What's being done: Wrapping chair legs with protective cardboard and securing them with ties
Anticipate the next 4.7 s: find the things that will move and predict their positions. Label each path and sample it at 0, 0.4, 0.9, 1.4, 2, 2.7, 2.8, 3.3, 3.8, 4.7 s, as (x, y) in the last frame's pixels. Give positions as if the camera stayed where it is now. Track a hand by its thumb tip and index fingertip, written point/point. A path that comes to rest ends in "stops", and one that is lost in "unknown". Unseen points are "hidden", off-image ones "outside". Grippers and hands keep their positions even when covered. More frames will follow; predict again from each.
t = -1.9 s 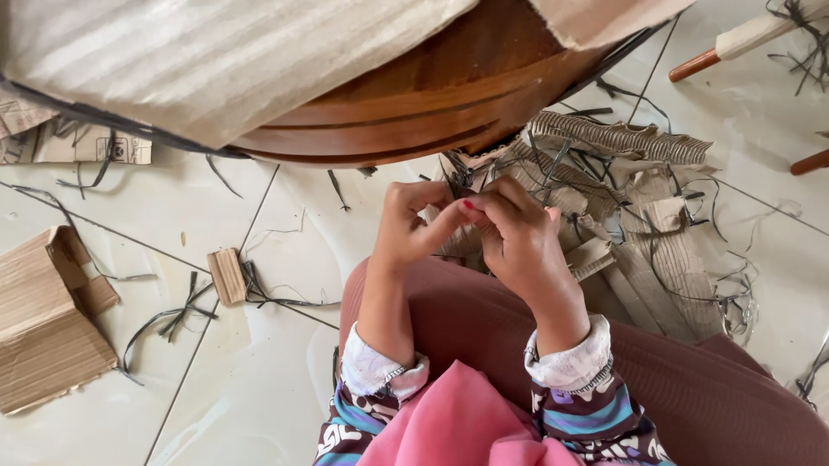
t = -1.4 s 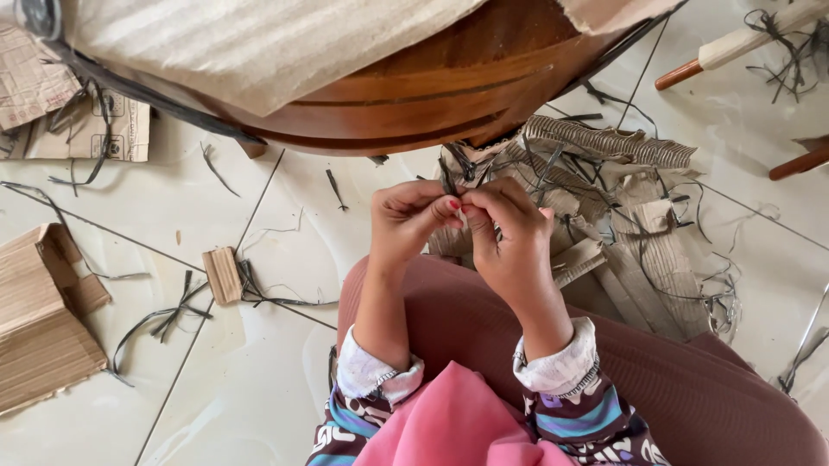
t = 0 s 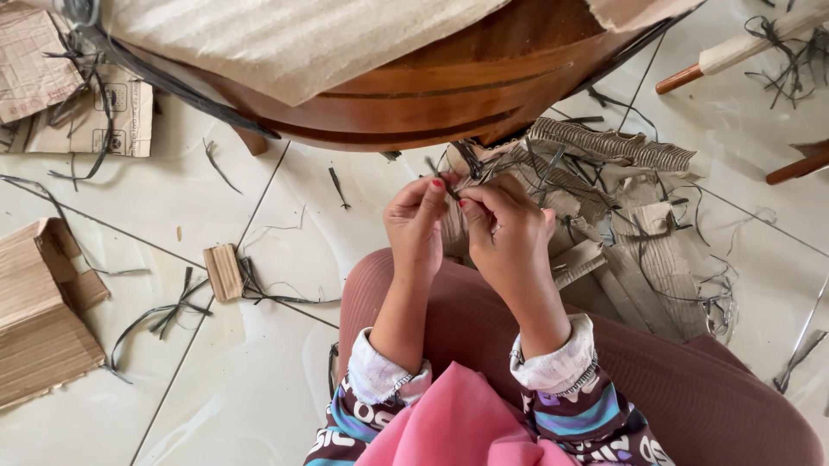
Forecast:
black plastic tie string: (452, 192) (450, 184) (440, 183) (457, 179) (477, 187) (473, 185) (474, 186) (474, 190) (485, 198) (476, 194)
left hand: (441, 183)/(444, 178) (414, 177)/(406, 175) (401, 175)/(389, 158) (409, 170)/(406, 160) (472, 185)/(464, 189) (465, 182)/(454, 192) (466, 186)/(449, 193) (469, 188)/(474, 184) (474, 195)/(470, 183) (466, 194)/(465, 189)
right hand: (466, 197)/(463, 199) (483, 180)/(487, 190) (452, 205)/(461, 215) (508, 173)/(503, 181) (481, 189)/(488, 199) (477, 190)/(487, 199) (478, 190)/(486, 198) (472, 193)/(481, 202) (443, 222)/(461, 224) (467, 201)/(472, 210)

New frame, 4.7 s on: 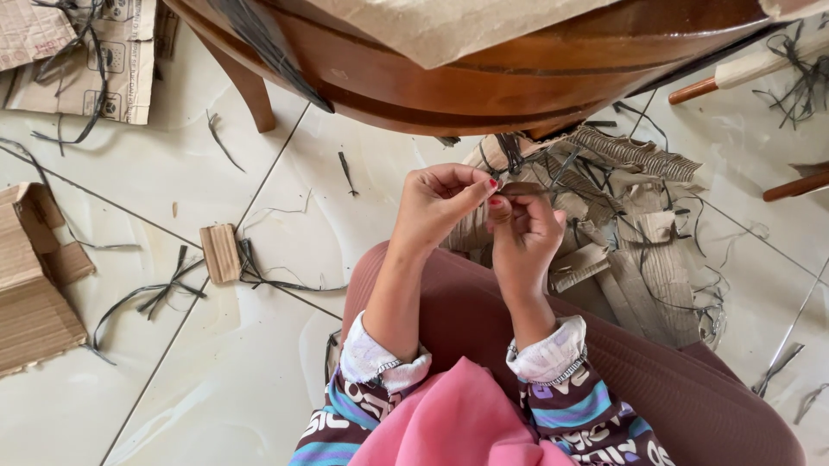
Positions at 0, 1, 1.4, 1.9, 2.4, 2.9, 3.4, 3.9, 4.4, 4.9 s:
right hand: (495, 195)/(497, 205) (486, 200)/(481, 202) (462, 210)/(480, 201) (492, 187)/(498, 190) (484, 192)/(493, 194) (495, 179)/(512, 180) (495, 182)/(498, 184) (492, 180)/(498, 179) (498, 179)/(512, 177) (496, 178)/(514, 182)

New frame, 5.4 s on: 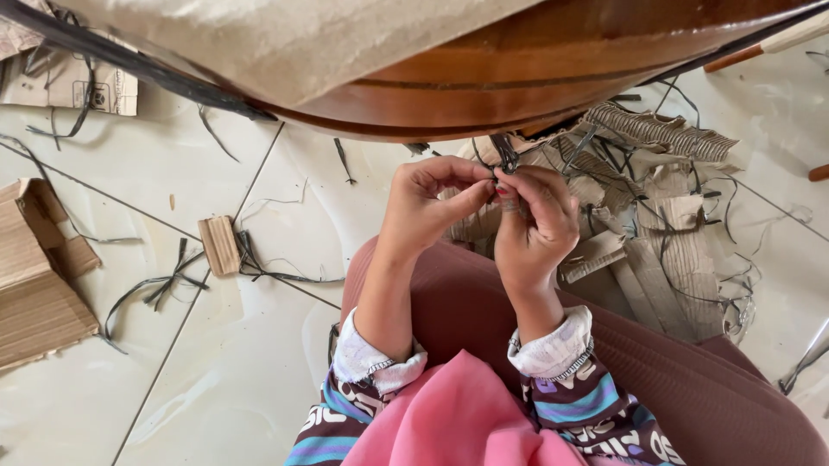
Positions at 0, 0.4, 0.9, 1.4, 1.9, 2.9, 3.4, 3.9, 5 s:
left hand: (494, 187)/(491, 175) (486, 186)/(484, 171) (485, 186)/(487, 171) (477, 183)/(482, 173) (477, 188)/(480, 175) (487, 201)/(486, 179) (479, 202)/(481, 184) (482, 182)/(482, 175) (484, 184)/(483, 187)
right hand: (499, 171)/(499, 171) (497, 184)/(505, 174) (490, 173)/(490, 176) (479, 182)/(496, 180) (491, 178)/(504, 178) (491, 178)/(500, 172) (481, 184)/(498, 181) (489, 179)/(509, 178) (484, 184)/(492, 191)

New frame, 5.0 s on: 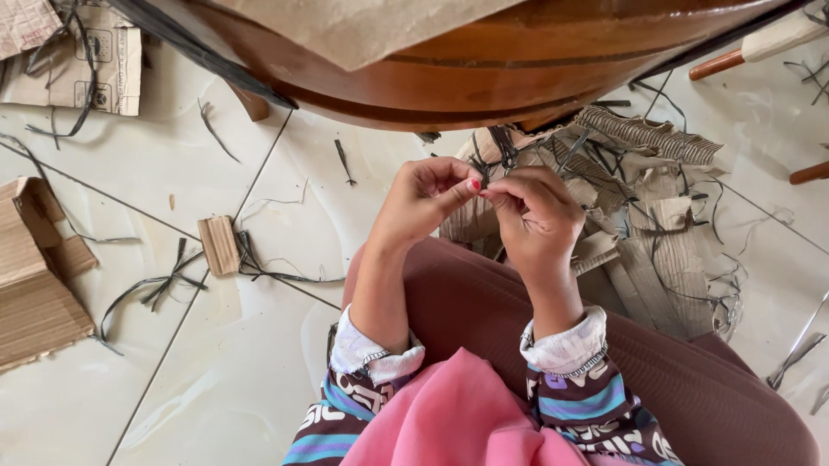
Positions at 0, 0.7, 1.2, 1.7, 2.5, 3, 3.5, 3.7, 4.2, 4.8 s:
black plastic tie string: (483, 175) (492, 154) stops
black plastic tie string: hidden hidden hidden hidden hidden hidden hidden hidden (541, 142) (638, 251)
left hand: (483, 182)/(482, 184) (419, 140)/(420, 122) (458, 216)/(416, 177) (475, 253)/(445, 227) (577, 313)/(567, 304) (578, 290)/(556, 297) (579, 287)/(559, 292) (559, 288)/(543, 293) (548, 284)/(536, 287) (615, 264)/(583, 272)
right hand: (484, 180)/(492, 187) (558, 187)/(569, 179) (543, 286)/(545, 275) (533, 284)/(530, 278) (555, 240)/(553, 234) (630, 190)/(640, 185) (628, 161)/(641, 152) (538, 163)/(553, 160) (533, 155)/(540, 156) (699, 208)/(682, 199)

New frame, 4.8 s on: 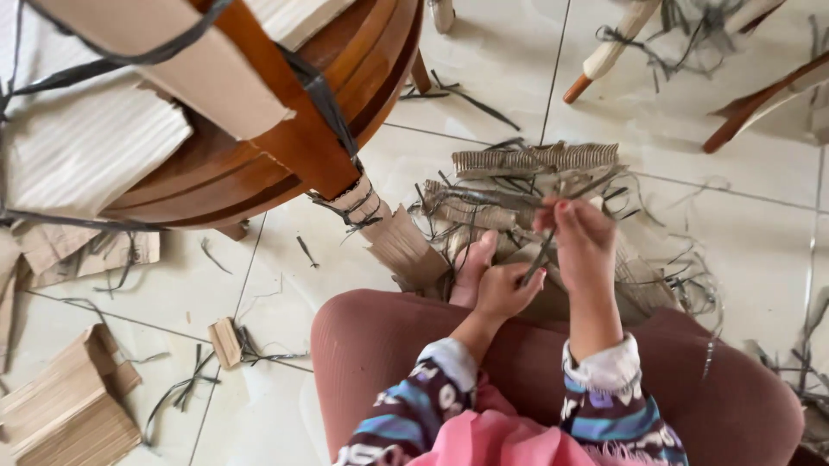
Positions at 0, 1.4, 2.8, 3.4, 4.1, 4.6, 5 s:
black plastic tie string: (541, 254) (410, 249) (384, 219) (391, 236) (385, 247) (378, 247) (389, 240)
left hand: (540, 271)/(518, 286) (386, 251)/(383, 243) (357, 201)/(370, 193) (387, 237)/(380, 232) (381, 241)/(386, 239) (373, 249)/(375, 255) (378, 246)/(378, 249)
right hand: (556, 206)/(543, 203) (415, 244)/(425, 242) (419, 219)/(405, 221) (406, 240)/(403, 240) (395, 234)/(388, 227) (395, 233)/(393, 235) (399, 231)/(405, 230)

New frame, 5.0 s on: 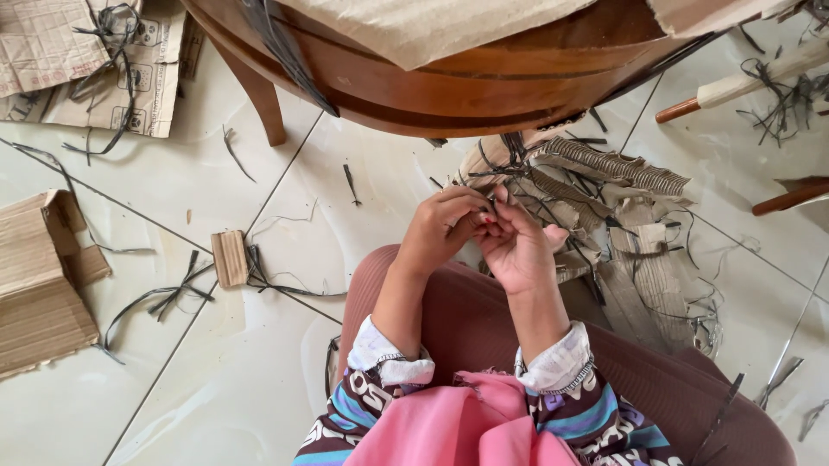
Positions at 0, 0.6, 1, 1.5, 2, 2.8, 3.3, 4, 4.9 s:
black plastic tie string: (490, 207) (493, 206) (488, 203) (481, 202) (463, 183) (479, 199) (483, 212) (471, 197) (469, 191)
left hand: (487, 211)/(483, 213) (493, 205)/(485, 216) (478, 192)/(481, 214) (454, 178)/(466, 207) (414, 146)/(431, 163) (472, 191)/(464, 192) (471, 201)/(474, 196) (469, 204)/(474, 194) (465, 204)/(464, 205)
right hand: (497, 199)/(502, 201) (507, 202)/(511, 220) (512, 203)/(510, 213) (524, 207)/(507, 204) (493, 222)/(485, 220) (489, 210)/(485, 212) (466, 234)/(466, 234) (467, 203)/(477, 200) (469, 194)/(484, 189)

